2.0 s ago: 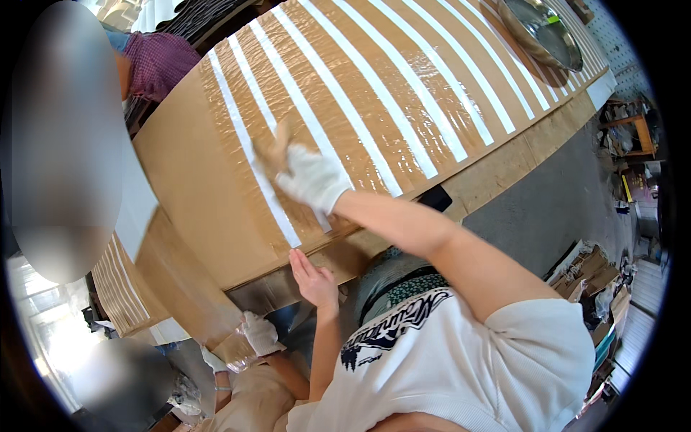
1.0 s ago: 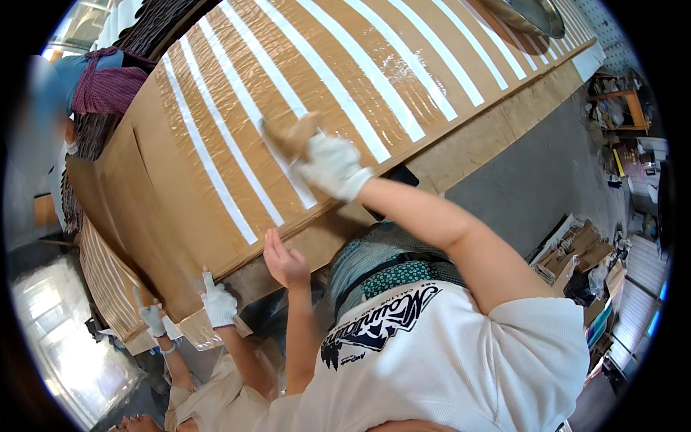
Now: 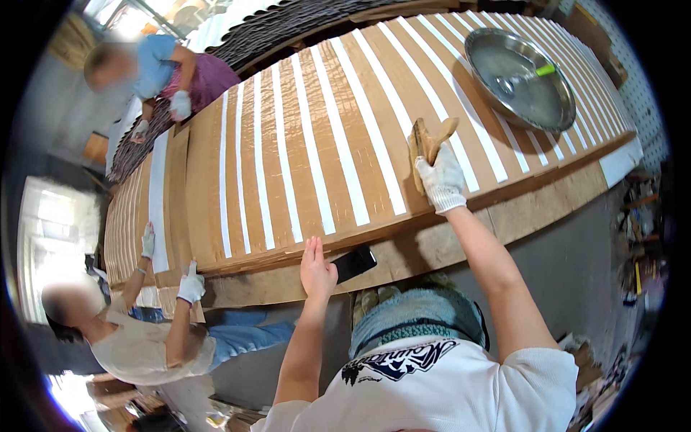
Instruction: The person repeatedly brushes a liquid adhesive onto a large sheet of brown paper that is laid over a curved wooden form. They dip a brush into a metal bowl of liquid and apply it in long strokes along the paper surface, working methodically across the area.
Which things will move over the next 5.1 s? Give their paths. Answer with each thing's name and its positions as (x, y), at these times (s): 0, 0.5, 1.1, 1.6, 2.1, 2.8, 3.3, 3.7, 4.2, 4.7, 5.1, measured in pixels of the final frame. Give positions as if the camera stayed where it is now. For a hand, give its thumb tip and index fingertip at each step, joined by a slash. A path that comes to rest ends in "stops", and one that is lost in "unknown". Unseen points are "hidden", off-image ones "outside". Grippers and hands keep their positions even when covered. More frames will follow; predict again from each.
wide wooden paste brush: (424, 149) (477, 180) (558, 342) (591, 287) (619, 176) (537, 87) (583, 80) (618, 82) (622, 86) (613, 100) (608, 97)
large metal bowl: (519, 80) (519, 80) (519, 80) (519, 80) (519, 80) (512, 89) (562, 90) (605, 84) stops
metal ladle with green handle: (526, 77) (526, 77) (526, 77) (526, 77) (526, 77) (515, 84) (565, 84) (606, 80) (612, 83) stops
left hand: (325, 264)/(318, 239) (371, 287)/(370, 280) (472, 263)/(474, 262) (552, 244)/(546, 247) (473, 117)/(470, 121) (428, 81)/(431, 89) (512, 91)/(501, 102) (571, 83)/(569, 89) (589, 84)/(587, 92) (604, 139)/(601, 141) (602, 228)/(604, 223)
right hand: (415, 159)/(430, 150) (479, 188)/(486, 187) (561, 343)/(562, 342) (596, 291)/(592, 285) (629, 176)/(615, 170) (548, 88)/(538, 88) (588, 80)/(580, 78) (624, 84)/(617, 82) (629, 90)/(622, 88) (618, 104)/(614, 99) (615, 99)/(612, 98)

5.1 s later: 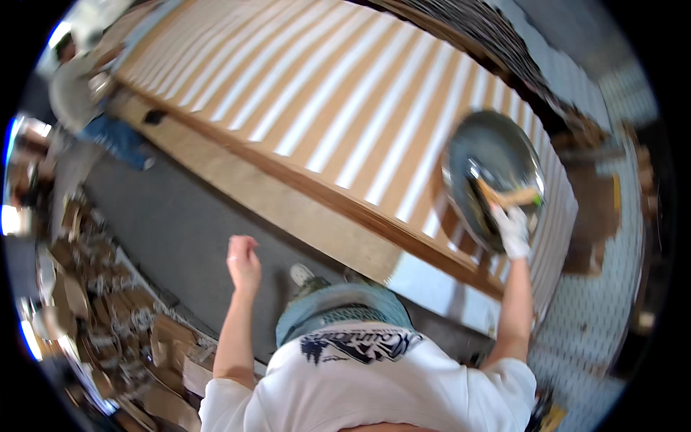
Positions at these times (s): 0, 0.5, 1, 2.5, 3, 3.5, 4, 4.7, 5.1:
wide wooden paste brush: (489, 198) (503, 162) (330, 45) outside (207, 41) (184, 62) (191, 72) (247, 29) outside
left hand: (247, 247)/(251, 245) (201, 325)/(199, 333) (144, 250)/(147, 267) (160, 124)/(167, 117) (156, 127)/(169, 109) (159, 114)/(169, 98) (158, 109)/(164, 97) (175, 108)/(165, 97) (169, 118)/(160, 103)
right hand: (496, 207)/(499, 207) (521, 168)/(513, 170) (333, 41)/(329, 43) outside (212, 40)/(215, 34) (188, 67)/(189, 59) (197, 75)/(197, 67) (249, 34)/(258, 29) outside

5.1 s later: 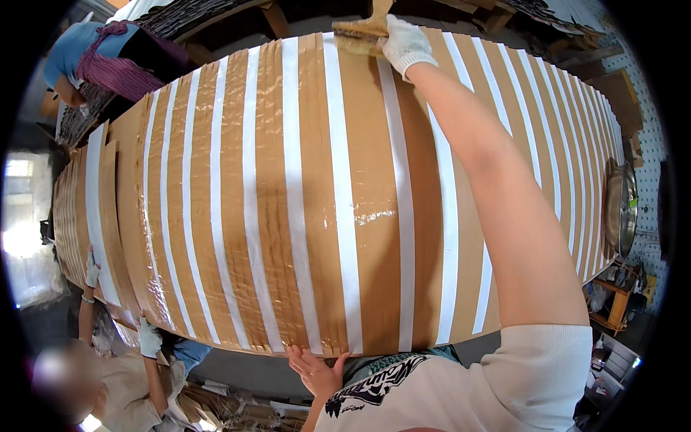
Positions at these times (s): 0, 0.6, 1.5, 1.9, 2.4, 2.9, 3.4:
wide wooden paste brush: (365, 31) (399, 315) (436, 255) (409, 67) (420, 73) (448, 325) (339, 318)
left hand: (346, 353)/(302, 348) (344, 339)/(299, 336) (345, 334)/(296, 329) (346, 347)/(300, 343) (340, 350)/(296, 344) (343, 334)/(299, 332) (291, 348)/(268, 337)
right hand: (381, 38)/(387, 26) (423, 303)/(415, 295) (452, 264)/(463, 249) (424, 75)/(436, 62) (423, 72)/(425, 56) (466, 320)/(462, 311) (368, 323)/(360, 314)

